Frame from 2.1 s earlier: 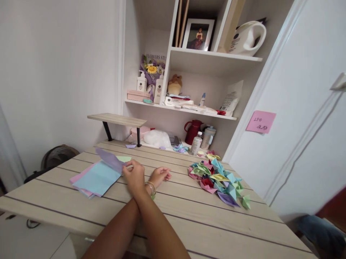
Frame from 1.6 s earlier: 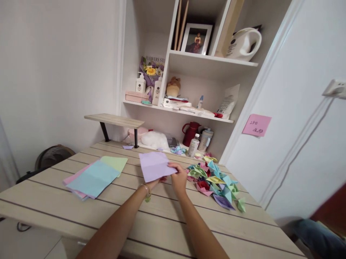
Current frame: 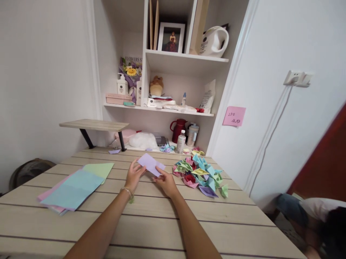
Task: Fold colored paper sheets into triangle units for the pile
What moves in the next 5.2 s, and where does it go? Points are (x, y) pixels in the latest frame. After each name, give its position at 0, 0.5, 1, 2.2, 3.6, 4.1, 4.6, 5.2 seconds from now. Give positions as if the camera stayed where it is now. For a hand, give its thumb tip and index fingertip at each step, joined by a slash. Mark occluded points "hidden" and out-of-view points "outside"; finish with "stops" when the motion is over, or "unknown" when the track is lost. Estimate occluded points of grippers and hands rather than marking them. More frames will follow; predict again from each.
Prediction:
purple paper sheet: (151, 165) (151, 163) (152, 164) (154, 166) (156, 170) (156, 175) (154, 181) (157, 174)
left hand: (146, 167)/(142, 161) (152, 174)/(152, 170) (151, 171)/(147, 164) (154, 176)/(153, 167) (151, 171)/(152, 171) (152, 172)/(153, 173) (152, 173)/(152, 170) (154, 178)/(155, 170)
right hand: (154, 181)/(155, 168) (160, 173)/(160, 173) (159, 173)/(160, 170) (156, 177)/(157, 175) (162, 170)/(160, 166) (159, 177)/(158, 170) (159, 178)/(158, 174) (162, 173)/(162, 170)

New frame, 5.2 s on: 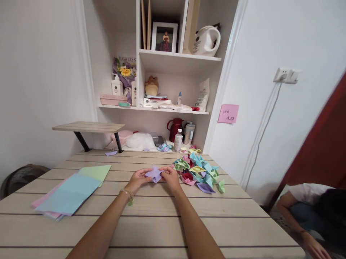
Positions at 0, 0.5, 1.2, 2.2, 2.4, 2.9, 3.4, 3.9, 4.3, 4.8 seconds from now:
purple paper sheet: (155, 174) (153, 177) (152, 184) (154, 166) (153, 169) (153, 171) (152, 178) (153, 173) (154, 176) (157, 179)
right hand: (160, 173)/(160, 170) (158, 172)/(158, 172) (155, 175)/(157, 174) (159, 170)/(158, 171) (158, 172)/(157, 172) (158, 171)/(159, 170) (157, 172)/(156, 168) (157, 172)/(154, 171) (155, 177)/(154, 175) (157, 176)/(156, 178)

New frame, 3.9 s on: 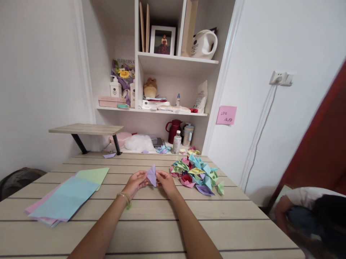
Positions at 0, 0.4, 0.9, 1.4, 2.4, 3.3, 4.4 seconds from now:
purple paper sheet: (152, 176) (153, 179) (156, 181) (152, 177) stops
right hand: (156, 174)/(153, 173) (154, 180)/(153, 177) (156, 179)/(155, 180) (157, 175)/(156, 174) (157, 177)/(155, 173) (156, 175)/(157, 173) (156, 175)/(156, 176)

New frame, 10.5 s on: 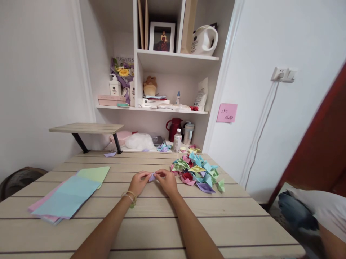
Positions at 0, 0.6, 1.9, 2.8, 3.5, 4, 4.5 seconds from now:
right hand: (155, 175)/(155, 174) (155, 177)/(154, 177) (152, 179)/(150, 176) (151, 180)/(149, 177) (151, 182)/(151, 182) (156, 175)/(155, 172) (155, 175)/(154, 177)

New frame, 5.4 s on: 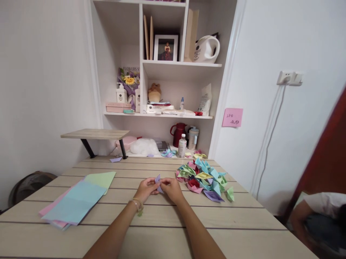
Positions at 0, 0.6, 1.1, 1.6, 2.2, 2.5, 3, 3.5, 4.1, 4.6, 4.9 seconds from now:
purple paper sheet: (158, 182) (157, 181) (157, 181) (156, 177) (201, 159) (206, 167) (212, 174) stops
light blue paper sheet: (76, 201) (76, 201) (76, 201) (76, 201) (76, 201) (76, 201) (76, 201) (76, 201) (74, 205) (138, 172) (158, 175)
left hand: (160, 185)/(159, 182) (156, 181)/(155, 180) (157, 180)/(154, 183) (155, 179)/(152, 177) (155, 179)/(153, 175) (157, 182)/(155, 178) (157, 184)/(156, 180) (152, 188)/(152, 182) (155, 184)/(154, 181) unknown
right hand: (161, 184)/(158, 184) (156, 186)/(158, 180) (158, 186)/(160, 183) (163, 179)/(163, 177) (204, 169)/(204, 167) (212, 173)/(212, 171) (209, 172)/(215, 169) (102, 212)/(98, 214) (94, 209)/(95, 210) (150, 181)/(142, 182) (170, 182)/(166, 181)

